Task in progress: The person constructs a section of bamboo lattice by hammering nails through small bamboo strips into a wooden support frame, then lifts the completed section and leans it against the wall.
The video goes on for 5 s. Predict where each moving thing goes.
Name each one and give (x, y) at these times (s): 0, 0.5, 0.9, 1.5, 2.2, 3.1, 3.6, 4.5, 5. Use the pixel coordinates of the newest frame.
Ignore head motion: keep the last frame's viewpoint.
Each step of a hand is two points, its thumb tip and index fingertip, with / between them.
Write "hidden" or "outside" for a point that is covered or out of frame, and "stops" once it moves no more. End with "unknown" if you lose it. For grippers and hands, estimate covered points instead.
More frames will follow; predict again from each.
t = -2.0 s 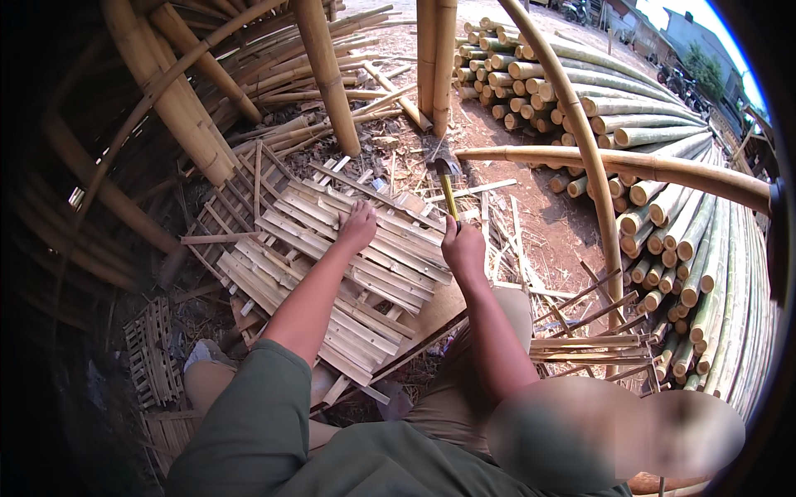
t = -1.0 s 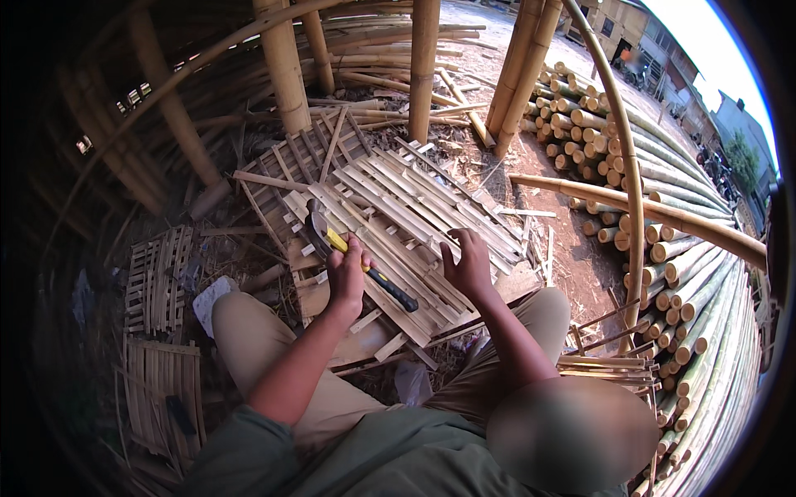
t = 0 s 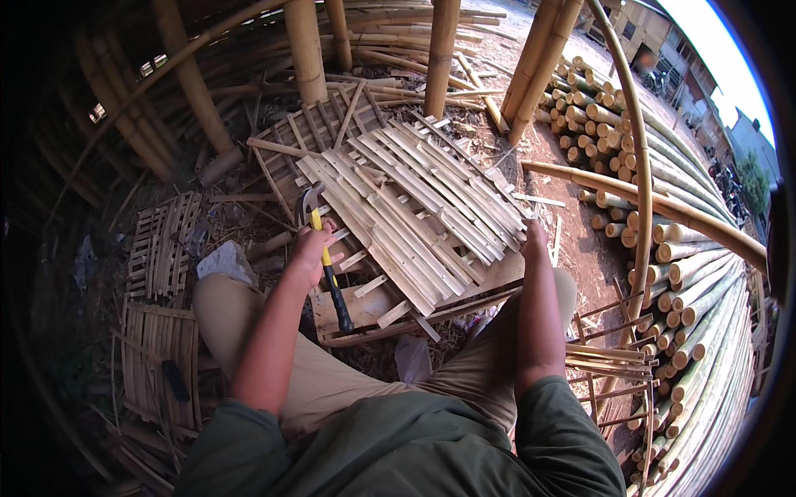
claw hammer with yellow and black handle: (326, 257) (324, 257) (329, 259) (335, 261) (353, 259) (397, 236) (281, 205) (259, 186) (272, 191)
bamboo slat lattice panel: (410, 214) (410, 212) (415, 214) (419, 214) (421, 166) (408, 100) (382, 106) (388, 109) (397, 107)
left hand: (331, 226)/(333, 225) (327, 229)/(330, 229) (333, 229)/(336, 228) (343, 232)/(344, 231) (351, 229)/(354, 228) (399, 213)/(401, 211) (259, 169)/(271, 176) (239, 159)/(245, 152) (255, 160)/(269, 153)
right hand: (523, 219)/(522, 223) (517, 218)/(516, 218) (516, 218)/(513, 216) (527, 213)/(517, 207) (532, 156)/(534, 150) (532, 51)/(534, 41) (539, 56)/(544, 61) (542, 75)/(564, 75) (542, 82)/(581, 101)

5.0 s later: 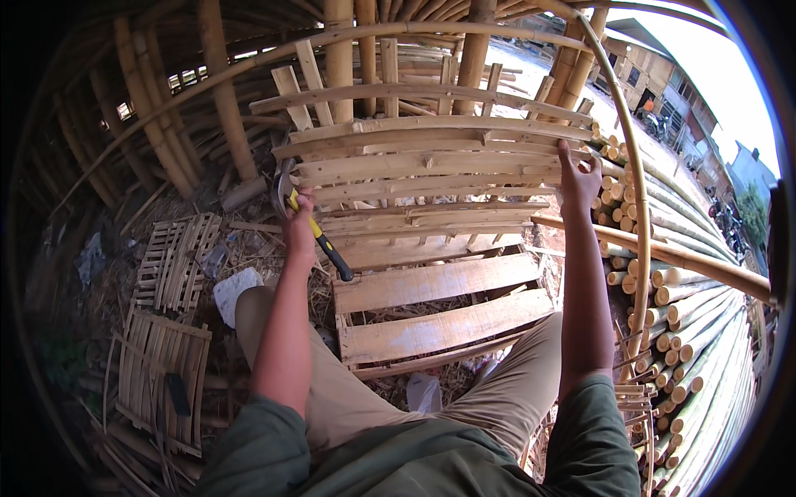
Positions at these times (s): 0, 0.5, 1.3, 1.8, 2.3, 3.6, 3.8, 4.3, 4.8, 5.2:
claw hammer with yellow and black handle: (311, 224) (316, 231) (411, 256) (413, 263) (421, 259) (423, 269) (411, 274) (399, 278) (378, 288) (356, 236)
bamboo slat lattice panel: (429, 159) (418, 146) (458, 123) (463, 134) (469, 126) (468, 134) (468, 133) (463, 136) (469, 137) (461, 136)
left hand: (299, 192)/(311, 188) (296, 201)/(306, 195) (381, 225)/(389, 239) (389, 234)/(396, 248) (393, 231)/(406, 246) (404, 238)/(417, 233) (400, 239)/(411, 241) (393, 240)/(396, 246) (382, 238)/(385, 256) (382, 225)/(365, 248)
right hand: (559, 144)/(590, 160) (545, 97)/(572, 110) outside (512, 20)/(543, 10) outside (528, 12)/(552, 8) (528, 14)/(552, 8) (518, 13)/(548, 2) (529, 17)/(558, 6) (510, 15)/(542, 1)

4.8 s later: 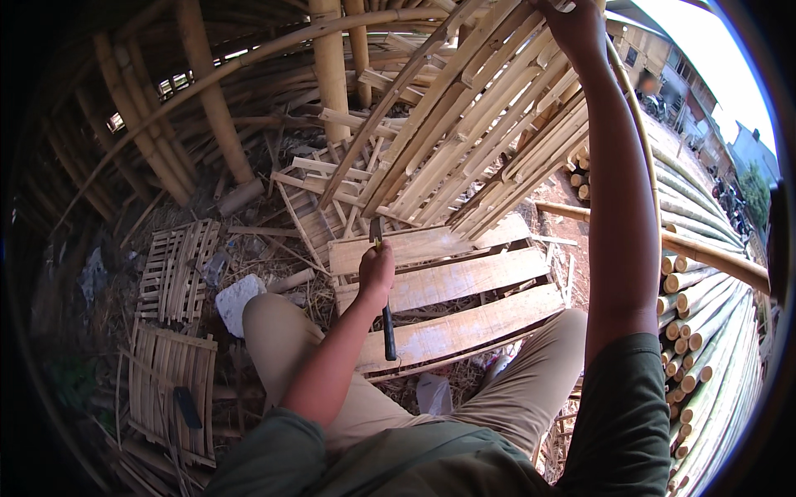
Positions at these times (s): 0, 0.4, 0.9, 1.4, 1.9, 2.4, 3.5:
claw hammer with yellow and black handle: (383, 292) (356, 244) (273, 244) (285, 238) (284, 239) (288, 236) (378, 297)
bamboo slat lattice panel: (473, 130) (465, 130) (403, 137) (380, 153) (382, 144) (376, 127) (424, 230)
left hand: (385, 239)/(390, 258) (383, 230)/(367, 255) (294, 215)/(275, 195) (300, 209)/(289, 197) (305, 212)/(285, 194) (303, 203)/(285, 187) (374, 250)/(376, 256)
right hand: outside outside (363, 13)/outside (304, 61)/(317, 22) (488, 130)/(512, 144) (459, 132)/(512, 114) (472, 195)/(496, 168)

